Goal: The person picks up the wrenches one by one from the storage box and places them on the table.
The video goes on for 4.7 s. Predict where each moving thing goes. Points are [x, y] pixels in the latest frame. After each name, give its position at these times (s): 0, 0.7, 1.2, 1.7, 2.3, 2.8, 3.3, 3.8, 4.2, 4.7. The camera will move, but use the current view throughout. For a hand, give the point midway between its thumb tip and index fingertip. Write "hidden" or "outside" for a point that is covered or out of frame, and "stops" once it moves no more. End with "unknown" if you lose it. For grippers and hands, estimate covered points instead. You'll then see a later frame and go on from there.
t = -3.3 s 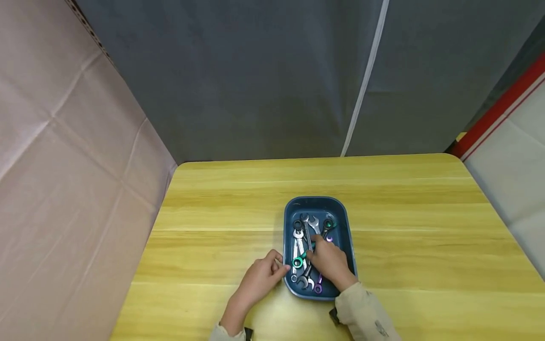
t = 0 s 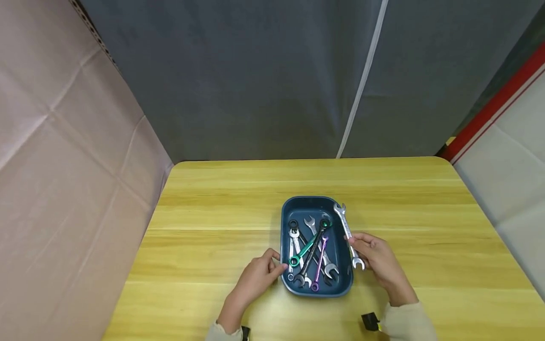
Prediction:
silver double open-end wrench: [348, 236] [359, 244] [355, 250] [356, 250] [355, 251] [355, 253] [353, 255] [353, 255] [354, 255] hidden
right hand: [347, 242] [358, 250] [354, 255] [356, 256] [356, 257] [356, 257] [357, 256] [358, 254] [358, 243] [330, 235]

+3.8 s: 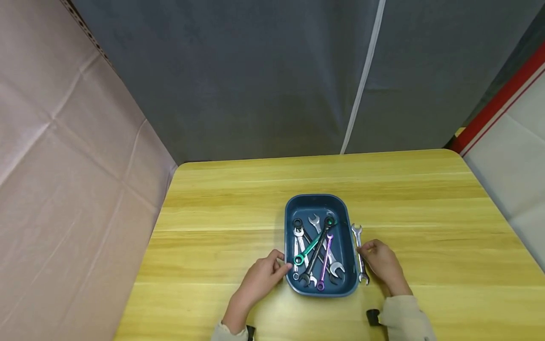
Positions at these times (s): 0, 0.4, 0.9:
right hand: [364, 253] [364, 241] [335, 234]

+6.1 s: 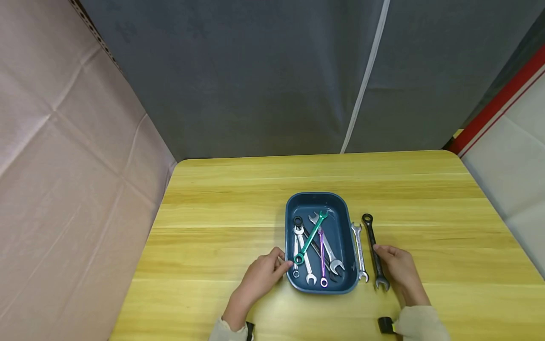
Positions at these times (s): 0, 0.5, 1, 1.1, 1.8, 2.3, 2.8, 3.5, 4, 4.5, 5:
right hand: [374, 252] [374, 256] [373, 256] [373, 257] [376, 256] [377, 245] [356, 227] [319, 233] [314, 239] [310, 249] [308, 253]

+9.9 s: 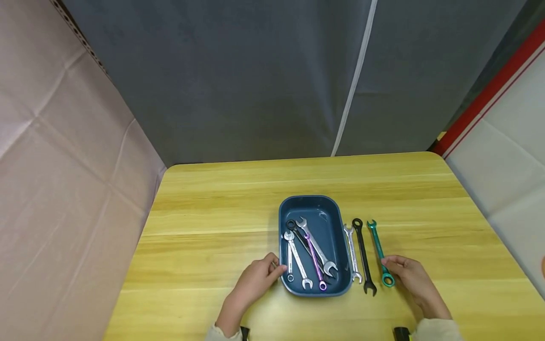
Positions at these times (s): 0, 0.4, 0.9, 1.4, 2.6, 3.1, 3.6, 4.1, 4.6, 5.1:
green ratchet wrench: [380, 252] [374, 251] [373, 253] [373, 254] [367, 254] stops
right hand: [383, 264] [381, 265] [380, 266] [377, 267] [384, 257] [377, 243] [342, 238] [318, 242] [303, 247] [300, 250]

